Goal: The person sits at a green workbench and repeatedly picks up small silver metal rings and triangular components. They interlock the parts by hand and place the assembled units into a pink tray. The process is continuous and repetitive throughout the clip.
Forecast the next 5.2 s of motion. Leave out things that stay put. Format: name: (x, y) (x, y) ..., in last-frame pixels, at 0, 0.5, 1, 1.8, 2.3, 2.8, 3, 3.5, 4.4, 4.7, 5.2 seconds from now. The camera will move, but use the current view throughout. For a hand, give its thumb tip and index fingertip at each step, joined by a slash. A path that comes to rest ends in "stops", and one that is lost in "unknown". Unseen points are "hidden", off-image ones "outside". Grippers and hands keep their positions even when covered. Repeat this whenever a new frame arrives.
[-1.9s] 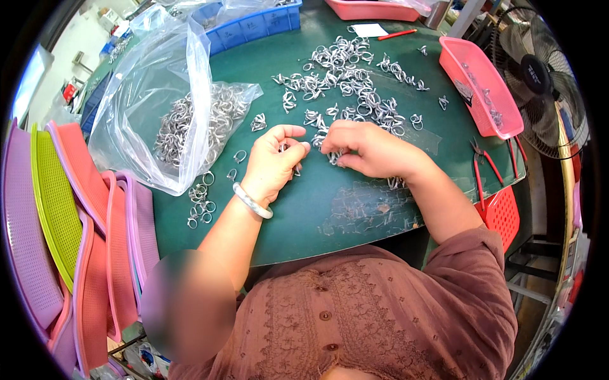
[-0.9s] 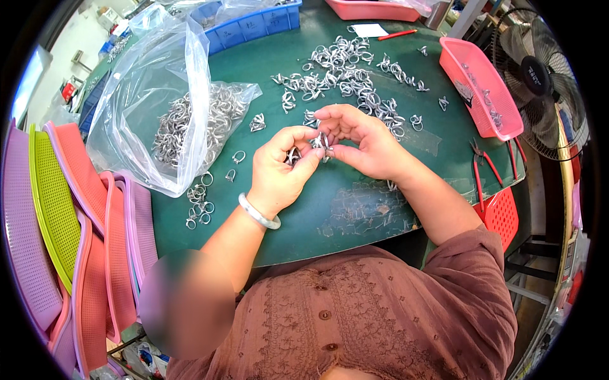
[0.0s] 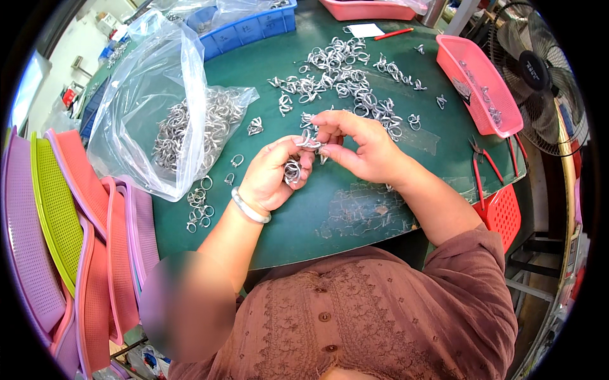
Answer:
bunch of silver wire rings: (292, 171) (287, 162) (289, 167) (297, 173) (288, 159) (290, 160) (293, 158) (295, 159) (296, 163) (278, 151) (286, 158)
silver ring with triangular frame: (309, 142) (288, 135) hidden hidden hidden hidden hidden hidden hidden hidden hidden
silver ring with triangular frame: (324, 158) (326, 158) (320, 146) (318, 147) (296, 143) hidden hidden hidden hidden hidden hidden
silver ring with triangular frame: hidden hidden hidden hidden (316, 145) (319, 142) (317, 147) (318, 140) (320, 141) (299, 132) (298, 137)
left hand: (297, 139)/(309, 146) (278, 132)/(295, 136) (290, 137)/(299, 149) (307, 145)/(311, 152) (286, 131)/(292, 142) (300, 139)/(301, 140) (316, 155)/(314, 154) (312, 155)/(311, 149) (310, 155)/(310, 149) (299, 141)/(298, 140) (284, 133)/(295, 134)
right hand: (325, 150)/(315, 122) (334, 167)/(340, 157) (332, 149)/(330, 141) (326, 143)/(326, 152) (334, 151)/(326, 139) (331, 141)/(333, 135) (330, 144)/(327, 139) (327, 146)/(314, 122) (326, 152)/(315, 122) (329, 141)/(326, 130) (331, 132)/(326, 130)

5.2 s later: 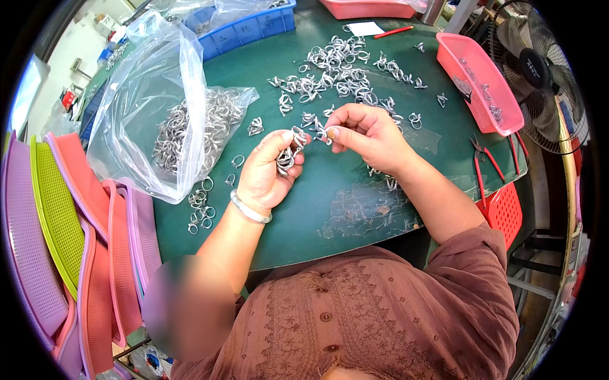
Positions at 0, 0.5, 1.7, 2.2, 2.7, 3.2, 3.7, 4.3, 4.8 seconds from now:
bunch of silver wire rings: (286, 159) (287, 161) (307, 171) (243, 145) hidden hidden hidden hidden hidden
silver ring with triangular frame: (324, 136) (324, 137) (320, 152) (273, 129) hidden hidden hidden hidden hidden
silver ring with triangular frame: hidden hidden hidden (326, 133) (326, 133) (317, 140) (312, 147) stops
left hand: (285, 134)/(295, 134) (282, 131)/(300, 125) (311, 150)/(316, 143) (260, 133)/(263, 121) (189, 88)/(176, 66) (326, 156)/(318, 131) (321, 157)/(316, 140) (324, 160)/(310, 147) (322, 158)/(312, 137)
right hand: (331, 132)/(326, 130) (330, 132)/(321, 130) (332, 144)/(315, 126) (346, 114)/(339, 107) (339, 135)/(340, 132) (333, 136)/(333, 132) (334, 149)/(335, 143) (331, 150)/(333, 147) (330, 152)/(323, 135)

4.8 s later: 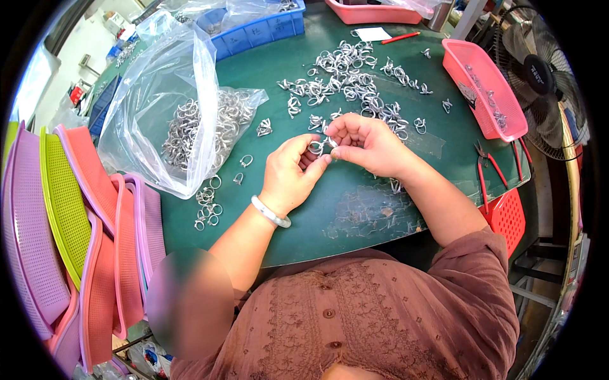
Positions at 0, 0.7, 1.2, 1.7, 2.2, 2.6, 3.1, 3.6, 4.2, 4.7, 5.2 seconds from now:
silver ring with triangular frame: (316, 147) (317, 154) (318, 172) (318, 174) (318, 174) (318, 174) (318, 174) (322, 159) (323, 142) (322, 144) (315, 146)
silver ring with triangular frame: (329, 142) (330, 152) (331, 145) (328, 149) (328, 148) (325, 144) (290, 136) (290, 162) hidden hidden hidden
left hand: (328, 160)/(318, 139) (327, 167)/(312, 159) (332, 180)/(318, 161) (317, 147)/(324, 159) (322, 151)/(325, 154) (321, 156)/(320, 150) (290, 139)/(291, 136) (301, 143)/(304, 138) (316, 151)/(321, 151) (315, 148)/(322, 152) (311, 143)/(316, 145)
right hand: (336, 155)/(330, 138) (337, 163)/(333, 145) (339, 157)/(329, 133) (339, 157)/(319, 121) (336, 157)/(321, 117) (335, 160)/(320, 114) (332, 174)/(319, 153) (330, 166)/(324, 154) (332, 152)/(327, 129) (335, 153)/(328, 134) (344, 135)/(334, 119)

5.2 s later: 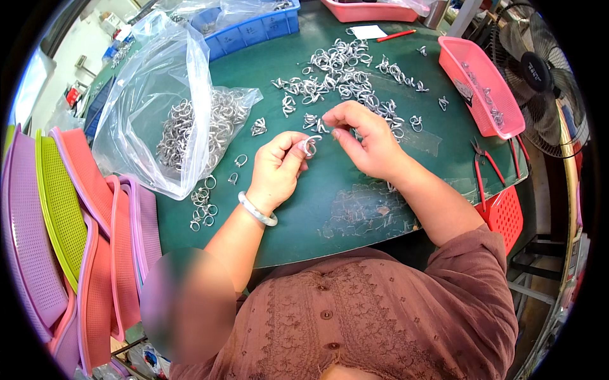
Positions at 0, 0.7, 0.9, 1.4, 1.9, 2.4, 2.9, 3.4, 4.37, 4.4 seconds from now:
silver ring with triangular frame: (322, 126) (323, 143) (325, 135) (326, 137) (318, 145) (317, 149) (389, 208) hidden hidden hidden
small bunch of silver wire rings: hidden (290, 163) (292, 168) (290, 151) (294, 156) (291, 156) (304, 166) stops
left hand: (306, 142)/(312, 144) (297, 142)/(305, 136) (302, 148)/(309, 138) (308, 148)/(313, 139) (315, 152)/(319, 144) (312, 150)/(316, 136) (329, 169)/(333, 152) (390, 232)/(391, 222) (299, 146)/(308, 147) (299, 146)/(310, 144)
right hand: (339, 134)/(329, 118) (335, 146)/(331, 143) (335, 142)/(330, 135) (334, 144)/(325, 126) (329, 155)/(316, 124) (329, 147)/(321, 121) (342, 121)/(337, 107) (340, 111)/(335, 99) (338, 114)/(338, 111) (337, 114)/(337, 111)

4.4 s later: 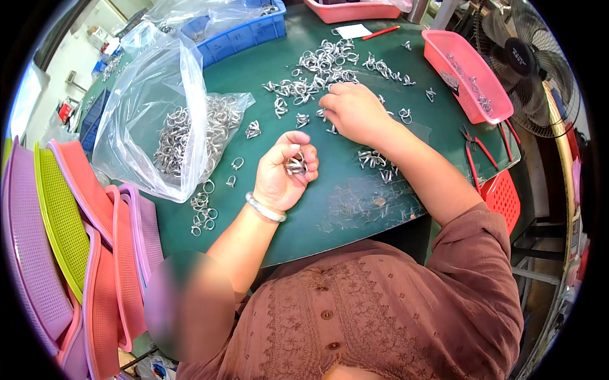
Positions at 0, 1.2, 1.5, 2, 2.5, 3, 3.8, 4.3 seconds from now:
silver ring with triangular frame: (322, 114) (316, 141) (315, 142) (302, 139) hidden hidden hidden hidden
silver ring with triangular frame: hidden hidden hidden (335, 127) (325, 127) (313, 134) (320, 148) (328, 176)
silver ring with triangular frame: (303, 120) (303, 120) (303, 120) (303, 120) (303, 120) (303, 120) (303, 120) (314, 132)
left hand: (293, 145)/(303, 142) (304, 141)/(310, 145) (303, 140)/(310, 148) (290, 135)/(298, 139) (295, 140)/(302, 138) (300, 136)/(319, 147) (321, 155)/(323, 145) (319, 177)/(329, 171)
right hand: (328, 112)/(327, 109) (319, 135)/(318, 142) (320, 137)/(318, 144) (336, 107)/(335, 108) (335, 121)/(329, 118) (324, 132)/(315, 129) (318, 136)/(303, 126) (322, 130)/(319, 129)

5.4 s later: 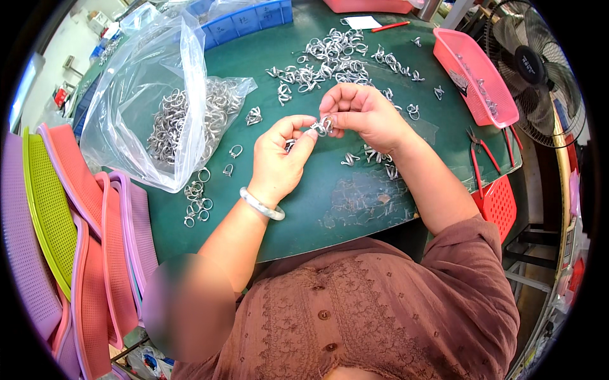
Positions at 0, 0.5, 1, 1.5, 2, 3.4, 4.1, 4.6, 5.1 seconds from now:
small bunch of silver wire rings: (290, 145) (288, 142) (288, 143) (288, 144) (287, 138) (280, 131) hidden hidden hidden
silver ring with triangular frame: (349, 160) (349, 160) (349, 160) (349, 160) (349, 160) (339, 150) (331, 132) (428, 111) (441, 144)
silver ring with triangular frame: (324, 125) (325, 131) (325, 127) (316, 130) (315, 128) (292, 120) hidden hidden hidden
small thin silver ring: (317, 128) (316, 132) (291, 142) hidden hidden (305, 139) stops
left hand: (314, 134)/(315, 133) (308, 133)/(310, 136) (285, 143)/(277, 144) (313, 138)/(316, 137) (312, 136)/(313, 123) (299, 127)/(294, 125) (174, 90)/(158, 77) (302, 163)/(308, 139) (290, 155)/(295, 132)
right hand: (329, 120)/(324, 113) (328, 128)/(322, 126) (326, 125)/(319, 115) (327, 133)/(308, 114) (325, 130)/(313, 95) (346, 161)/(338, 148) (329, 140)/(315, 122) (419, 111)/(414, 99) (436, 145)/(438, 130)

